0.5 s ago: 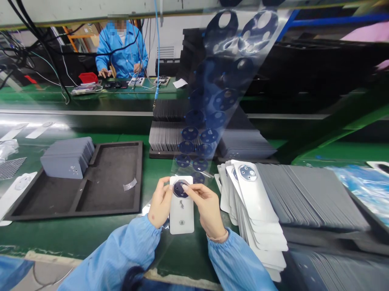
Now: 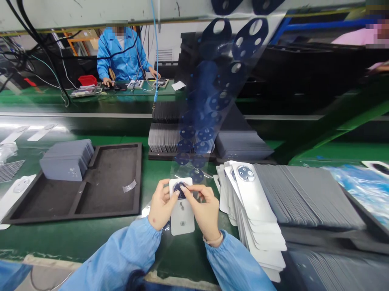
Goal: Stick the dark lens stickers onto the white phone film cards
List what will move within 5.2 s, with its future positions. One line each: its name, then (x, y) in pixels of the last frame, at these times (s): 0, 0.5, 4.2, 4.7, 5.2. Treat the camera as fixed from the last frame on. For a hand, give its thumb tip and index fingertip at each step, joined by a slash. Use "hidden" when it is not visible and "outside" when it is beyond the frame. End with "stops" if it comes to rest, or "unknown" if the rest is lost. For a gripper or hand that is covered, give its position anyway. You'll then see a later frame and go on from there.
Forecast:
white phone film card: (182, 207) (185, 209) hidden hidden (252, 193)
dark round lens sticker: (180, 190) (183, 190) hidden hidden (247, 178)
bunch of white phone film cards: (13, 195) (13, 195) (13, 195) (36, 192) (62, 189)
right hand: (184, 188)/(186, 189) (184, 187)/(197, 173) unknown

